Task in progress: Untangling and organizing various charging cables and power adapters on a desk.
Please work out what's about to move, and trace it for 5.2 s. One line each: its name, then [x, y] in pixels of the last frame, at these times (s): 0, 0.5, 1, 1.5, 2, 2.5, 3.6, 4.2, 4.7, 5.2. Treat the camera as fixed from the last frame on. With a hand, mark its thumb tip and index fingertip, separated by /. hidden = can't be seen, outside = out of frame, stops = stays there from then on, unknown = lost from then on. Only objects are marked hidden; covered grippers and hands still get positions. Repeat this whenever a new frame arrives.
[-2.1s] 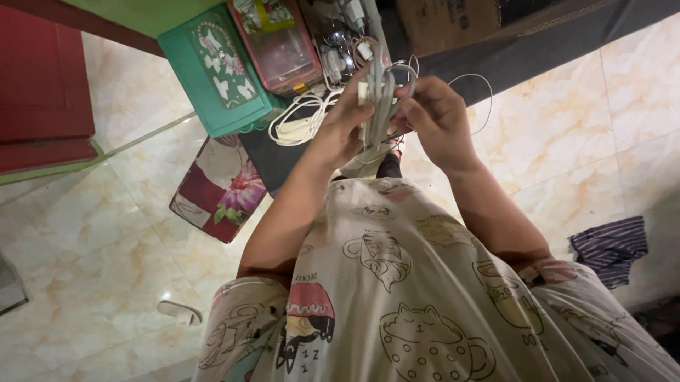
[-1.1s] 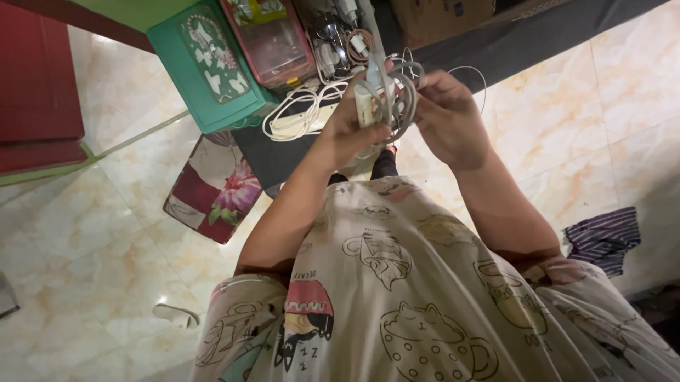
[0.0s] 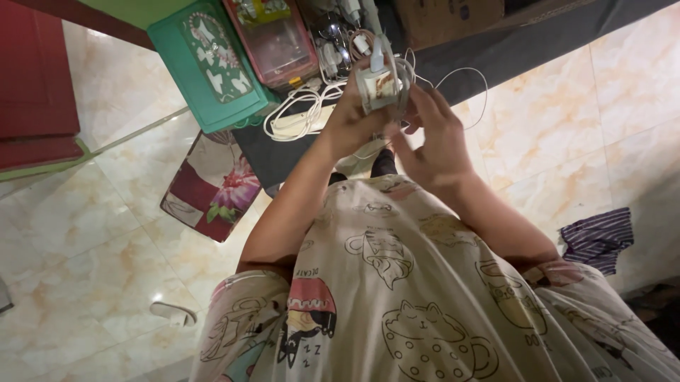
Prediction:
white charger with coiled grey cable: [381, 87] [379, 80] [373, 85] [375, 83] [370, 90] [366, 93] outside [335, 10] [335, 10] hidden
left hand: [388, 115]/[384, 57] [389, 108]/[374, 50] [389, 113]/[374, 56] [379, 95]/[377, 61] [383, 101]/[377, 71] [387, 98]/[367, 74] outside [368, 45]/[355, 17] [356, 38]/[348, 28] [361, 51]/[353, 46]
right hand: [400, 122]/[404, 86] [394, 107]/[388, 92] [388, 114]/[384, 102] [391, 104]/[389, 101] [389, 122]/[388, 123] [383, 127]/[387, 118] [404, 117]/[402, 107] [368, 25]/[368, 14] [350, 24]/[349, 7] [335, 11]/outside

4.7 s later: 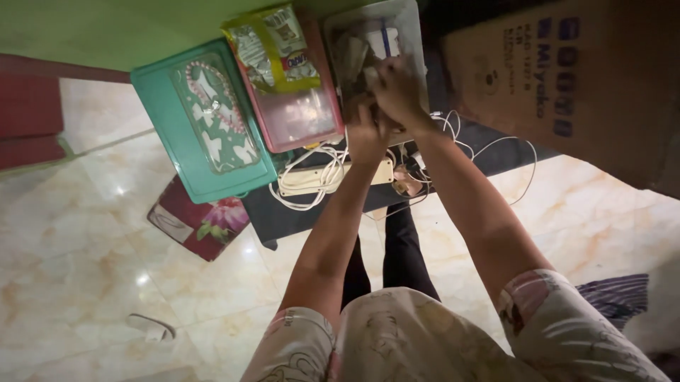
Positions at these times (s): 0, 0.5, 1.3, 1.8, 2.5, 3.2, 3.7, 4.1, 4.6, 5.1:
white dual-port USB adapter: hidden hidden hidden [403, 189] [415, 205] [406, 213] [410, 213] [409, 211] [475, 229] [467, 235]
white and black plug adapter: [419, 161] [419, 161] [419, 161] [419, 161] [481, 166] [517, 147] stops
thin pinkish-white USB cable: hidden hidden hidden hidden [433, 170] [433, 170] [438, 168] [444, 168] [517, 226] [510, 233]
left hand: [381, 110]/[373, 98] [385, 118]/[376, 110] [387, 120]/[376, 106] [397, 197]/[390, 170] [411, 202]/[414, 192] [399, 208]/[404, 202] [403, 207]/[409, 204] [403, 206]/[410, 205] [468, 239]/[480, 209] [456, 236]/[471, 221]
right hand: [374, 80]/[376, 60] [360, 70]/[351, 49] [377, 43]/[386, 22] [401, 202]/[413, 196] [495, 158]/[498, 163] [454, 166]/[457, 162] [461, 151]/[462, 152] [468, 149]/[469, 150] [520, 222]/[523, 218] [503, 242]/[508, 238]

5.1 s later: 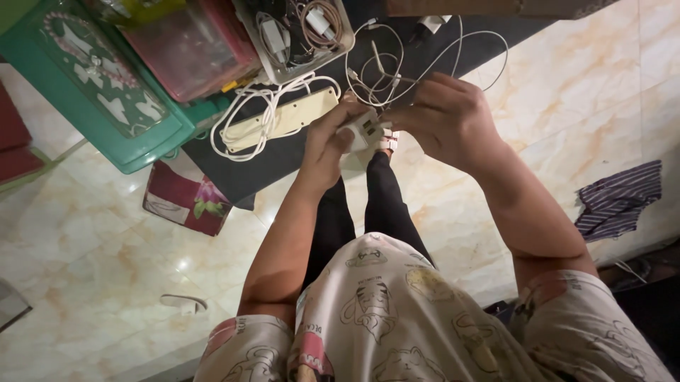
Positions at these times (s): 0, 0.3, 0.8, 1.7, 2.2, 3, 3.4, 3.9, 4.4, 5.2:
white dual-port USB adapter: [363, 131] [356, 136] [362, 145] [361, 153] [359, 151] [364, 167] [364, 167] [368, 173] [372, 175] [379, 182]
thin pinkish-white USB cable: [385, 109] [374, 117] [374, 122] [386, 117] [392, 116] [390, 119] [389, 119] [404, 107] [397, 114] [391, 118]
left hand: [348, 133]/[367, 114] [342, 136]/[363, 121] [341, 137]/[356, 129] [351, 144]/[360, 147] [348, 142]/[366, 150] [350, 150]/[367, 150] [350, 150]/[368, 154] [355, 151]/[379, 160] [358, 163]/[380, 159] [375, 173]/[390, 172]
right hand: [388, 124]/[389, 118] [385, 134]/[383, 124] [382, 140]/[379, 134] [382, 155]/[380, 148] [398, 134]/[396, 124] [389, 153]/[391, 149] [386, 152]/[383, 145] [392, 157]/[391, 144] [393, 164]/[405, 158] [400, 172]/[410, 169]

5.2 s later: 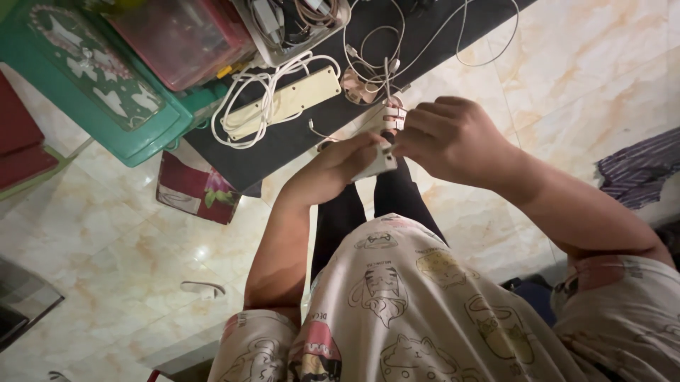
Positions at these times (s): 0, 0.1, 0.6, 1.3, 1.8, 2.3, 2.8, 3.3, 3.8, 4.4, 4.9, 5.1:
white dual-port USB adapter: [377, 160] [380, 164] [366, 142] [286, 130] [286, 124] [366, 174] [386, 202] [395, 238] [395, 225] [389, 228] [387, 221] [390, 229]
thin pinkish-white USB cable: [387, 93] [387, 92] [405, 76] [418, 367] stops
thick white USB cable: hidden hidden hidden [356, 57] [389, 41] [481, 262] outside outside outside outside outside outside
left hand: [373, 151]/[388, 149] [379, 158]/[392, 152] [352, 130]/[370, 130] [266, 131]/[280, 116] [289, 131]/[288, 114] [351, 176]/[373, 143] [382, 206]/[402, 178] [388, 252]/[407, 211] [404, 237]/[406, 197] [390, 232]/[396, 188] [391, 228]/[401, 189] [391, 232]/[405, 207]
right hand: [397, 148]/[407, 146] [396, 161]/[407, 156] [389, 110]/[387, 101] [357, 52]/[361, 46] [410, 30]/[422, 28] [437, 188]/[447, 183] [454, 248]/[469, 245] [448, 269]/[474, 268] [445, 276]/[469, 269] [451, 259]/[473, 254] [460, 267]/[459, 268] [469, 269]/[453, 286]

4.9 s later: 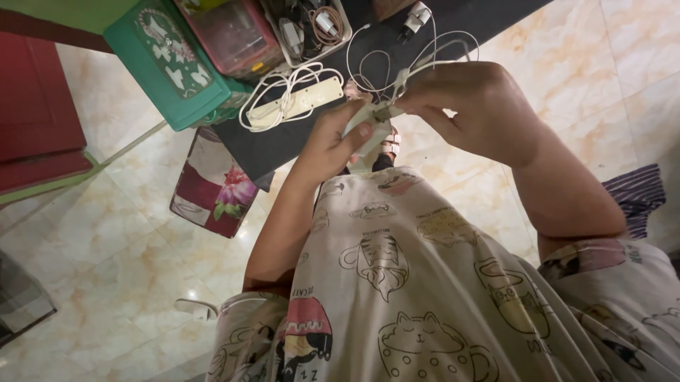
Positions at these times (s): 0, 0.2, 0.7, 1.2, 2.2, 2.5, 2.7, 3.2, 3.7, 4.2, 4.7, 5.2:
white dual-port USB adapter: [368, 125] [369, 130] [373, 141] [361, 149] [306, 74] [345, 89] [372, 124] [371, 126] [342, 75] [322, 67] [307, 59] [379, 119]
thick white USB cable: [412, 72] [413, 74] [416, 74] [392, 91] [339, 114] [366, 121] [380, 105] [379, 105] [352, 106] [353, 111] [353, 102] [395, 124]
left hand: [369, 124]/[378, 105] [369, 127]/[381, 118] [371, 129]/[387, 127] [359, 129]/[375, 134] [312, 73]/[288, 47] [362, 92]/[334, 75] [381, 117]/[381, 117] [378, 124]/[387, 110] [347, 71]/[344, 56] [319, 61]/[322, 54] [276, 52]/[303, 45] [388, 138]/[387, 110]
right hand: [405, 108]/[403, 103] [411, 109]/[399, 113] [408, 119]/[397, 121] [382, 129]/[375, 127] [353, 135]/[353, 131] [378, 124]/[380, 123] [390, 107]/[385, 103] [386, 97]/[370, 106] [366, 124]/[362, 127] [399, 144]/[399, 139] [409, 143]/[416, 142] [419, 109]/[428, 97]

